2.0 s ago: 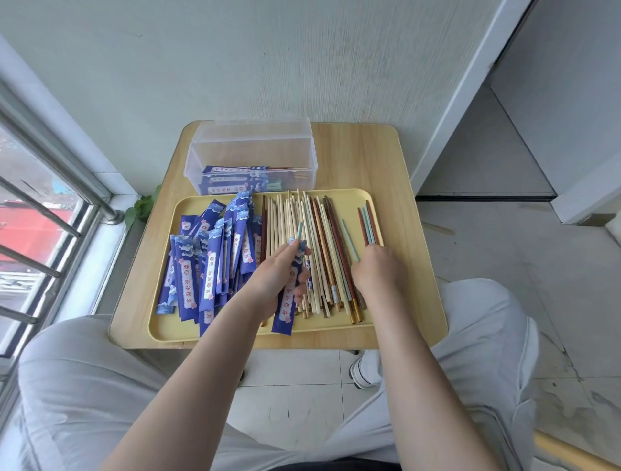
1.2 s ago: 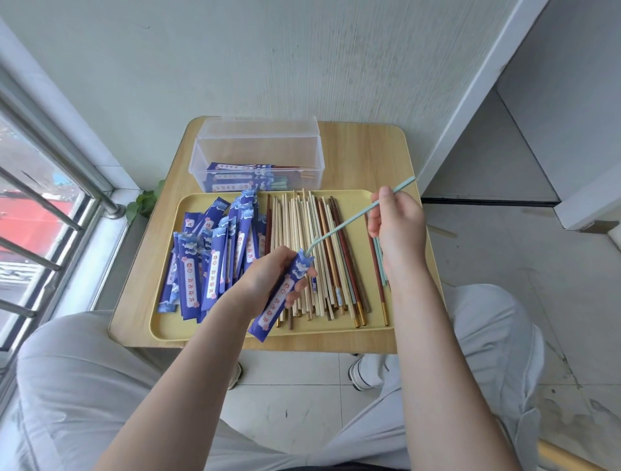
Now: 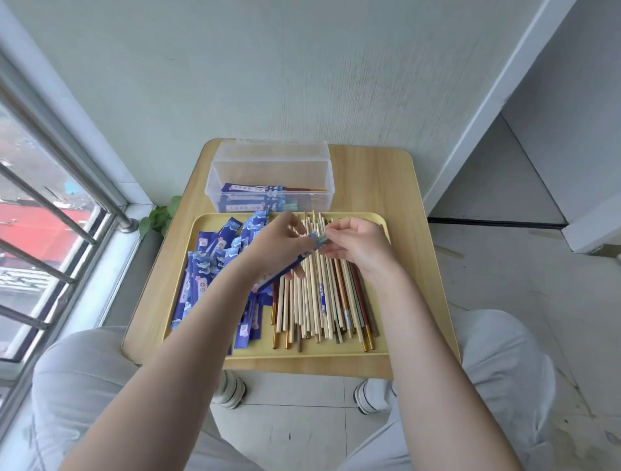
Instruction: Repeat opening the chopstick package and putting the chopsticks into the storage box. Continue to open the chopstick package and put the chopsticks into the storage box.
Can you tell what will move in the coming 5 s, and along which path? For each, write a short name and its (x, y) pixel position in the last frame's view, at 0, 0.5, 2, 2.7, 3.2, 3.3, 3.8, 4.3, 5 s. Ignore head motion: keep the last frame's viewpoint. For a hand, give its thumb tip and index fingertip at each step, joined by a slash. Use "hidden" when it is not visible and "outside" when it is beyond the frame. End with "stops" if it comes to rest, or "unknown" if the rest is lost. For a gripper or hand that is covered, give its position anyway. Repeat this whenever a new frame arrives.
blue paper chopstick sleeve: (286, 264) (265, 178) hidden hidden hidden hidden hidden hidden hidden
mint green chopstick: (320, 239) (298, 162) hidden hidden hidden hidden hidden hidden hidden
mint green chopstick: (322, 241) (299, 164) hidden hidden hidden hidden hidden hidden hidden
blue paper chopstick sleeve: hidden hidden (258, 259) (292, 237) (284, 238) (283, 243) (313, 270) (310, 277) (286, 296)
red-brown gold-tipped chopstick: (375, 285) (375, 285) (375, 285) (375, 285) (375, 285) (375, 285) (375, 285) (392, 273) (410, 236)
left hand: (311, 240)/(303, 234) (248, 197)/(240, 174) (237, 250)/(235, 254) (274, 234)/(276, 226) (290, 234)/(291, 244) (287, 229)/(288, 239) (313, 275)/(315, 257) (310, 284)/(310, 268) (303, 248)/(317, 273)
right hand: (327, 233)/(327, 231) (308, 159)/(305, 159) (259, 265)/(275, 278) (300, 245)/(298, 234) (284, 272)/(294, 261) (285, 278)/(290, 266) (351, 277)/(361, 282) (351, 271)/(355, 285) (386, 219)/(380, 215)

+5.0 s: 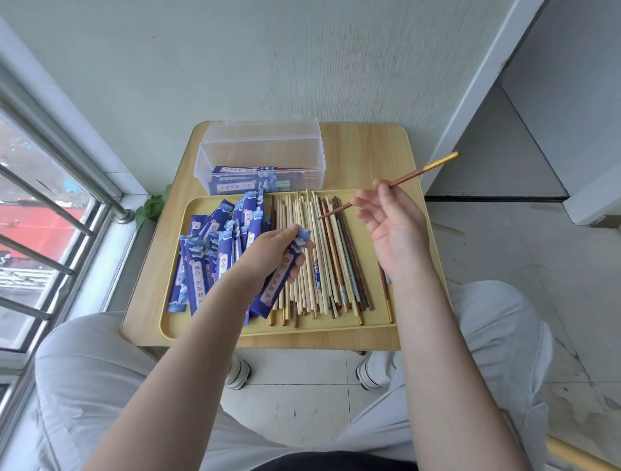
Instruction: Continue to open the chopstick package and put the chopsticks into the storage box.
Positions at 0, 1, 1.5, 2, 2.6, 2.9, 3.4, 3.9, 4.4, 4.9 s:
blue paper chopstick sleeve: (280, 273) (293, 292) (288, 300) (289, 298) (279, 297) (282, 304) (283, 311) (283, 304) (277, 294) (283, 171)
red-brown gold-tipped chopstick: (388, 185) (333, 220) (325, 231) (312, 228) (298, 226) (326, 237) (328, 249) (322, 221) (324, 234) (316, 161)
red-brown gold-tipped chopstick: hidden hidden hidden (359, 241) (369, 195) (367, 213) (357, 220) (326, 222) (327, 237) (317, 165)
left hand: (296, 225)/(311, 249) (319, 247)/(320, 267) (320, 250)/(323, 266) (305, 246)/(316, 259) (292, 245)/(303, 256) (310, 256)/(320, 273) (317, 256)/(324, 283) (315, 263)/(311, 266) (321, 270)/(312, 263) (303, 176)/(284, 139)
right hand: (377, 190)/(371, 186) (318, 236)/(351, 195) (349, 221)/(353, 207) (361, 253)/(369, 259) (372, 191)/(363, 190) (375, 205)/(363, 207) (354, 219)/(393, 186) (310, 238)/(317, 232) (325, 215)/(322, 232) (337, 150)/(325, 160)

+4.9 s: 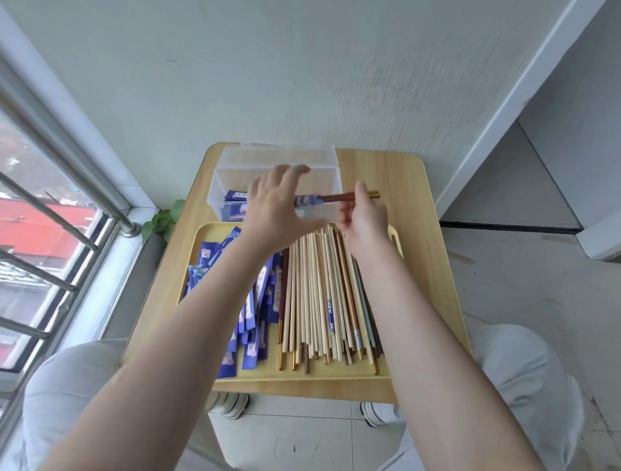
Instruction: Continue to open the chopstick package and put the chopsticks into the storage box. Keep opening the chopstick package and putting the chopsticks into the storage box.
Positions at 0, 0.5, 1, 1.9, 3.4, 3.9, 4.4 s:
blue paper chopstick sleeve: (299, 202) (252, 198) stops
red-brown gold-tipped chopstick: (335, 196) (292, 188) (299, 198) stops
red-brown gold-tipped chopstick: (335, 199) (293, 190) (301, 199) stops
blue paper chopstick sleeve: hidden hidden hidden (289, 252) (317, 271) (317, 272) (312, 298)
mint green chopstick: hidden hidden hidden (394, 285) (379, 277) (381, 262) (386, 254)
left hand: (322, 213)/(303, 174) (274, 215)/(271, 182) (279, 226)/(277, 191) (260, 254)/(259, 270) (317, 277)/(328, 284) (319, 279)/(334, 283) (324, 279)/(329, 294)
right hand: (357, 186)/(344, 196) (298, 177)/(296, 187) (330, 191)/(324, 191) (290, 242)/(291, 248) (382, 290)/(387, 284) (378, 271)/(380, 269) (383, 244)/(381, 244)

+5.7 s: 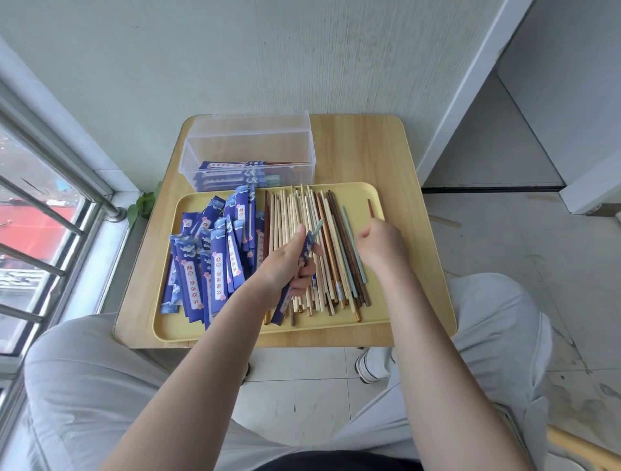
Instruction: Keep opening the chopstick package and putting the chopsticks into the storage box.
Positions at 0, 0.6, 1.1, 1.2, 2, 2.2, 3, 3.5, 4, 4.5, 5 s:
blue paper chopstick sleeve: (294, 277) (289, 287) (289, 295) (290, 296) (283, 254) (291, 211) (230, 165) stops
mint green chopstick: (317, 229) (315, 238) (329, 253) (329, 255) (306, 232) (304, 204) (265, 162) (267, 162) (267, 162) (267, 162) hidden
mint green chopstick: (355, 247) (357, 226) (367, 216) (361, 222) (305, 229) (304, 202) (265, 159) (267, 160) (267, 160) (267, 160) hidden
blue paper chopstick sleeve: hidden hidden hidden hidden hidden hidden hidden (249, 214) (250, 218) (266, 203) (257, 205)
left hand: (307, 226)/(321, 256) (301, 236)/(318, 256) (312, 253)/(323, 278) (315, 254)/(327, 281) (296, 224)/(304, 246) (277, 185)/(281, 204) (232, 192)/(217, 160) (223, 225)/(215, 234) (225, 229)/(224, 240) (263, 209)/(260, 217) (223, 219)/(214, 215)
right hand: (364, 232)/(363, 237) (364, 236)/(371, 238) (396, 177)/(381, 200) (385, 184)/(372, 206) (315, 220)/(306, 220) (310, 200)/(305, 202) (269, 152)/(276, 159) (257, 225)/(265, 233) (251, 242)/(258, 245) (263, 234)/(263, 250) (265, 234)/(266, 240)

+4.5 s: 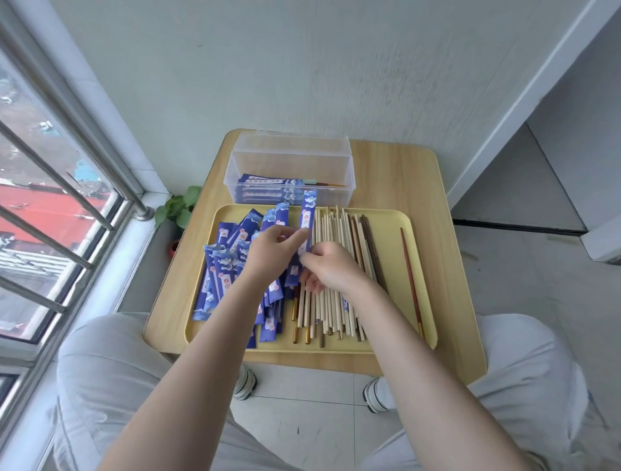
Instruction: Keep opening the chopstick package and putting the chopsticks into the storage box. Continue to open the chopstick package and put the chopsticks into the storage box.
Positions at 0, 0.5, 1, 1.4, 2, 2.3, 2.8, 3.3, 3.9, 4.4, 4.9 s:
blue paper chopstick sleeve: (307, 222) (297, 224) (298, 269) (322, 261) (320, 287) (318, 289) (305, 299) (307, 321) (318, 321) (313, 324) (308, 314)
dark brown wooden chopstick: hidden hidden hidden (379, 264) (379, 264) (383, 261) (426, 214) (422, 243) (387, 241) (365, 252) (342, 245)
left hand: (304, 228)/(298, 235) (262, 233)/(253, 228) (295, 213)/(313, 234) (328, 239)/(330, 261) (343, 266)/(334, 271) (337, 265)/(333, 276) (339, 273)/(329, 279) (357, 314)/(349, 321) (368, 264)/(348, 298) (349, 268)/(351, 288) (325, 272)/(330, 271)
right hand: (302, 253)/(300, 268) (302, 252)/(302, 258) (313, 284)/(310, 294) (383, 274)/(389, 275) (381, 290)/(390, 294) (381, 277)/(391, 286) (410, 216)/(406, 208) (451, 221)/(434, 230) (396, 229)/(383, 238) (362, 251)/(377, 223) (382, 284)/(389, 290)

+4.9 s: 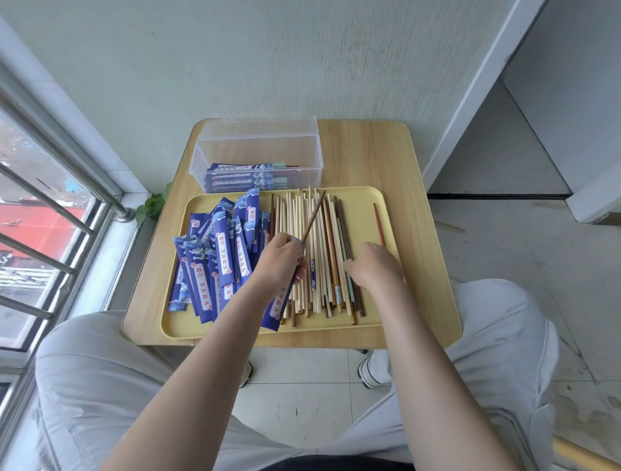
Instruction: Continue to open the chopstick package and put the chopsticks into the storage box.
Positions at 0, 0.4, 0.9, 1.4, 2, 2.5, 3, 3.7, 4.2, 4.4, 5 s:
blue paper chopstick sleeve: (282, 294) (279, 300) (279, 301) (296, 257) (306, 258) (306, 254) (259, 253) (247, 159) (238, 164) stops
dark brown wooden chopstick: (310, 223) (316, 230) (315, 227) (329, 234) (344, 242) (344, 236) (321, 221) (295, 154) (282, 156) (282, 165) (285, 163)
dark brown wooden chopstick: (346, 248) (347, 252) (366, 198) (372, 202) (368, 213) (346, 227) (319, 218) (292, 146) (279, 150) (280, 160) (285, 161)
left hand: (296, 252)/(300, 250) (299, 255)/(303, 255) (304, 257)/(301, 257) (311, 265)/(298, 271) (325, 266)/(305, 271) (326, 260)/(306, 268) (310, 229)/(291, 244) (256, 180)/(227, 149) (253, 190)/(228, 161) (253, 190)/(228, 159) (256, 188)/(240, 156)
right hand: (355, 259)/(362, 265) (348, 262)/(354, 268) (371, 205)/(355, 199) (385, 184)/(369, 194) (371, 202)/(433, 171) (388, 197)/(386, 186) (353, 202)/(345, 193) (322, 149)/(327, 146) (304, 144)/(311, 154) (312, 148)/(308, 158) (302, 156)/(305, 164)

